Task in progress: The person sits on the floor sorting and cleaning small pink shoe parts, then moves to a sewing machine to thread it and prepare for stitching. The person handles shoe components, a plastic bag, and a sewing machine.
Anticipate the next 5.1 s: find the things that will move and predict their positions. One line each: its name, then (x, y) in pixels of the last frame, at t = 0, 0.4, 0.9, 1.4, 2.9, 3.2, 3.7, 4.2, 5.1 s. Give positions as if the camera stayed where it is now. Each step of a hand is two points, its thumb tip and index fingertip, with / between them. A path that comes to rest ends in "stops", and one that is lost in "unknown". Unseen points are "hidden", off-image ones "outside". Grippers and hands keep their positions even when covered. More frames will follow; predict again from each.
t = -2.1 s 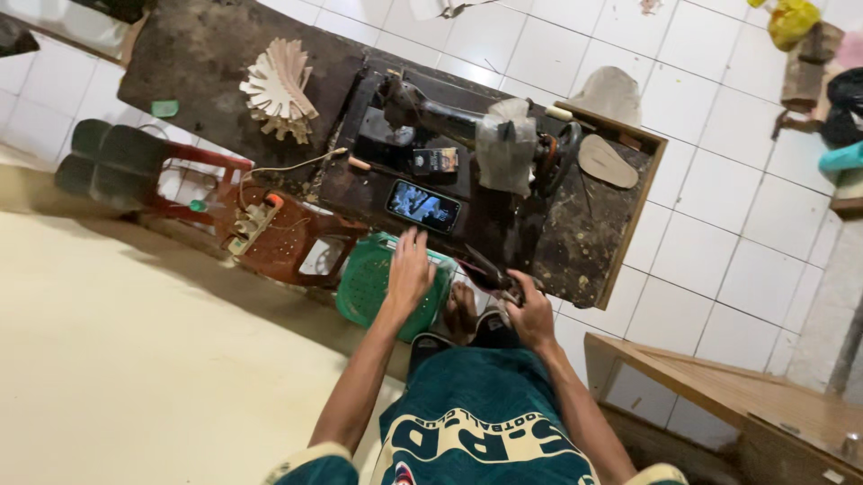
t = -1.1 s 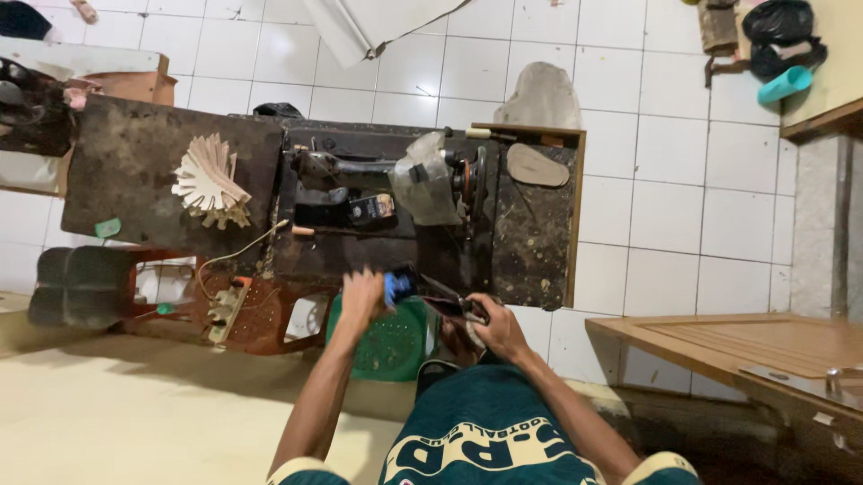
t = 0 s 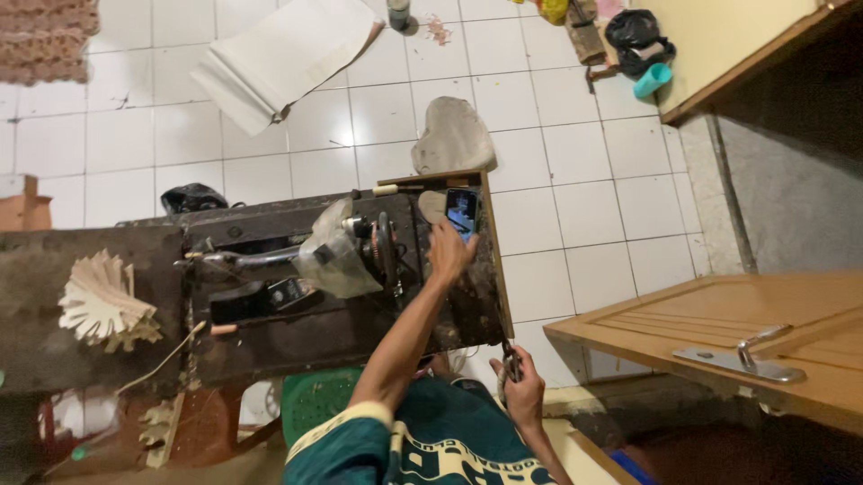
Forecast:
large scissors with wrapped handles: (508, 358) (411, 350) (326, 352) (329, 356) (251, 324) (251, 334) (313, 315) (304, 312) (295, 338)
left hand: (481, 231)/(443, 210) (405, 363)/(401, 352) (328, 414)/(320, 409) (315, 422)/(307, 417) (54, 379)/(70, 370) (71, 371)/(84, 373) (199, 342)/(190, 330) (239, 304)/(227, 292) (207, 318)/(190, 313)
right hand: (492, 361)/(511, 347) (428, 362)/(421, 332) (335, 355)/(322, 331) (332, 359)/(323, 335) (277, 331)/(279, 309) (281, 339)/(277, 318) (332, 314)/(342, 298) (327, 315)/(332, 300) (269, 270)/(275, 264)

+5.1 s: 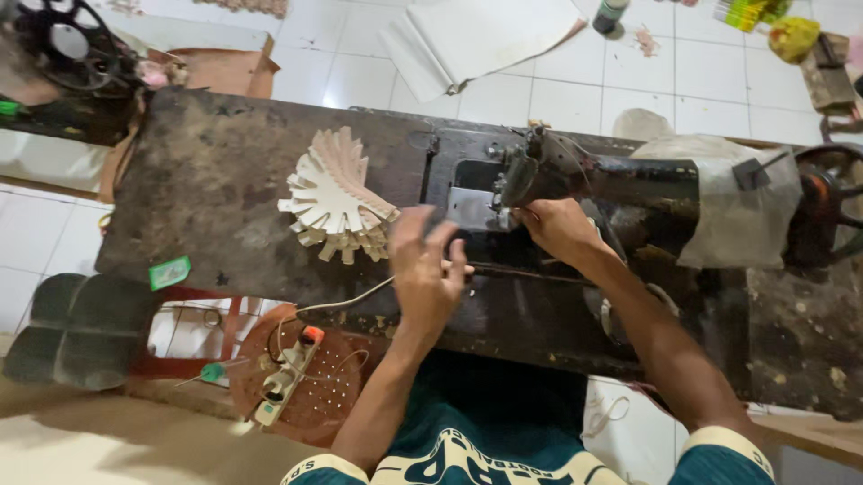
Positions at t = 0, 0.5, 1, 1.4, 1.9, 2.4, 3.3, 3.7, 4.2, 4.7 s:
white sewing thread: hidden (522, 227) (528, 226) (502, 221) (513, 257) (510, 263) (506, 214) (511, 212) (539, 241) (519, 203)
left hand: (458, 242)/(449, 225) (371, 230)/(338, 185) (519, 231)/(520, 219) (493, 244)/(505, 236) (523, 300)/(534, 293) (522, 315)/(532, 309) (483, 182)/(484, 178) (491, 152)/(487, 146) (493, 141)/(489, 143) (480, 139)/(479, 140)
right hand: (516, 212)/(519, 209) (540, 232)/(533, 225) (543, 241)/(537, 228) (587, 254)/(593, 241) (844, 157)/(850, 165) outside (523, 216)/(526, 214) (531, 228)/(530, 228) (584, 283)/(578, 284) (528, 221)/(521, 215)

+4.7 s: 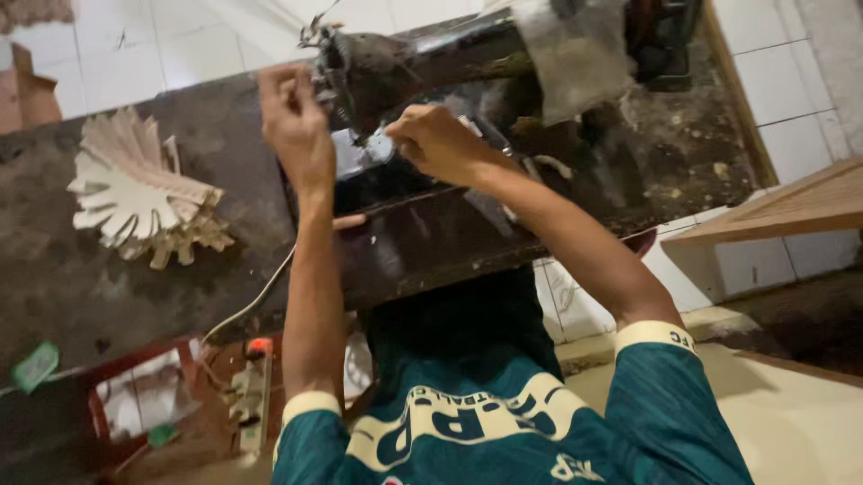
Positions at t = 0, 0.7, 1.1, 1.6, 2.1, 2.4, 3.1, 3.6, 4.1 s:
white sewing thread: (380, 129) (379, 140) (409, 169) (357, 179) (392, 192) (383, 160) (382, 160) (372, 143) (406, 168)
left hand: (299, 75)/(301, 77) (297, 70)/(299, 77) (302, 165)/(312, 165) (351, 213)/(334, 215) (398, 264)/(410, 254) (330, 145)/(345, 139) (315, 83)/(314, 80) (313, 70)/(327, 86) (314, 79)/(319, 80)
right hand: (400, 144)/(391, 141) (400, 158)/(406, 156) (461, 191)/(454, 186) (423, 163)/(414, 166) (396, 157)/(393, 148) (409, 165)/(411, 163) (428, 144)/(420, 156) (389, 156)/(395, 156) (462, 191)/(454, 187)

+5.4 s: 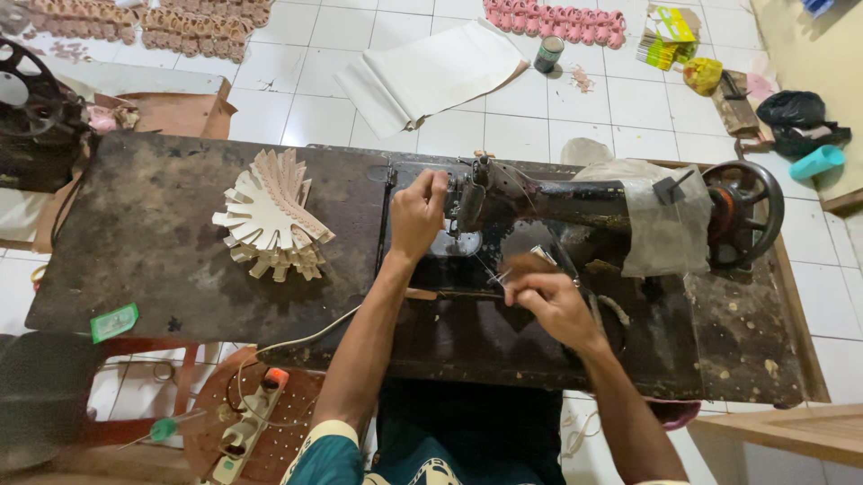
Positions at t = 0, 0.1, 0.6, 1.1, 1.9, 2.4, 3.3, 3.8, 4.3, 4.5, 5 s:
white sewing thread: (485, 265) (477, 256) (462, 249) (441, 248) (476, 297) (477, 265) (459, 240) (487, 264) (455, 231) (456, 231) (460, 250)
left hand: (442, 171)/(444, 187) (441, 171)/(443, 191) (437, 177)/(440, 188) (411, 278)/(402, 273) (491, 363)/(502, 361) (433, 214)/(434, 197) (440, 169)/(444, 193) (437, 184)/(438, 176) (428, 176)/(431, 177) (428, 168)/(430, 180) (424, 177)/(430, 171)
right hand: (524, 295)/(513, 300) (508, 274)/(500, 287) (475, 258)/(479, 261) (528, 294)/(522, 292) (478, 255)/(480, 254) (534, 313)/(524, 312) (467, 248)/(471, 247) (504, 285)/(506, 282) (456, 246)/(449, 250) (459, 248)/(461, 237) (471, 281)/(475, 278)

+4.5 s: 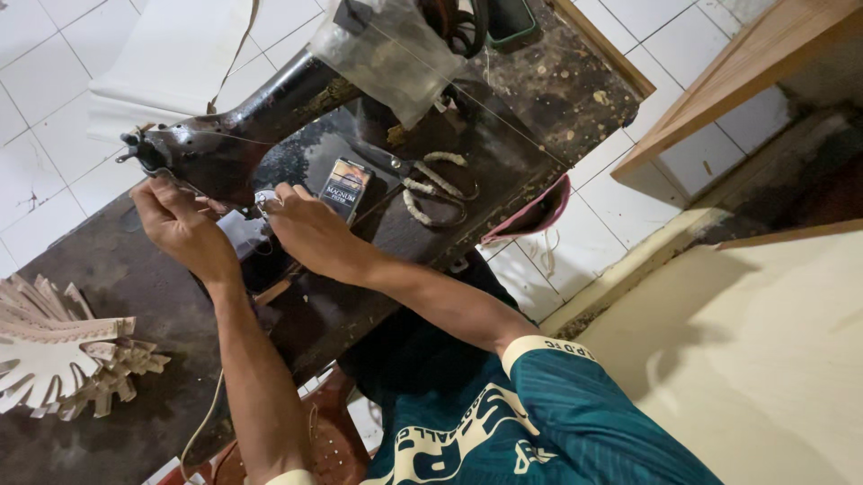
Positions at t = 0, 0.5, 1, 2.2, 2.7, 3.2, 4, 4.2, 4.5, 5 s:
white sewing thread: (256, 210) (277, 224) (277, 226) (280, 218) (305, 214) (278, 228) (269, 231) stops
left hand: (154, 181)/(178, 186) (162, 192)/(167, 179) (169, 189)/(167, 177) (175, 192)/(177, 172) (186, 188)/(184, 174) (199, 177)/(195, 165) (183, 184)/(193, 174) (189, 190)/(189, 172) (187, 184)/(198, 177) (191, 180)/(193, 168)
right hand: (277, 221)/(270, 210) (314, 239)/(318, 233) (298, 250)/(310, 243) (299, 211)/(304, 203) (357, 207)/(357, 205) (295, 185)/(303, 198) (281, 210)/(280, 193) (290, 210)/(284, 193) (291, 209)/(285, 196) (290, 211)/(285, 204)

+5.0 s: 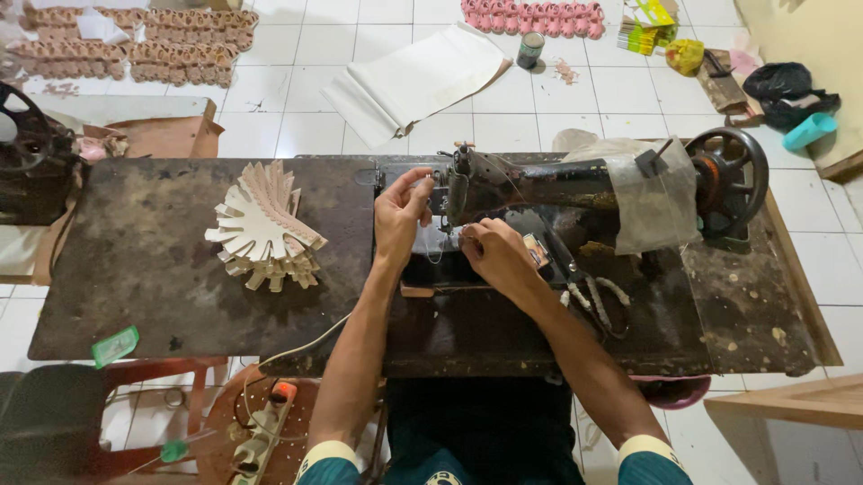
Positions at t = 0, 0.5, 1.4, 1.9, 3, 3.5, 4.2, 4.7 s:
large scissors with wrapped handles: (580, 280) (580, 280) (580, 280) (580, 280) (573, 321) (479, 343) (584, 279) (586, 284)
white sewing thread: (442, 247) (475, 245) (483, 253) (462, 267) (424, 295) (412, 330) (361, 351) hidden
left hand: (430, 180)/(432, 172) (418, 237)/(408, 225) (447, 265)/(452, 267) (460, 304)/(473, 306) (411, 367)/(404, 365) (402, 367)/(398, 369) (386, 379)/(402, 373) (475, 338)/(487, 330)
right hand: (464, 243)/(465, 235) (508, 253)/(510, 255) (516, 270)/(512, 271) (504, 239)/(494, 251) (562, 329)/(567, 298) (491, 337)/(472, 361) (580, 300)/(605, 280) (468, 396)/(460, 373)

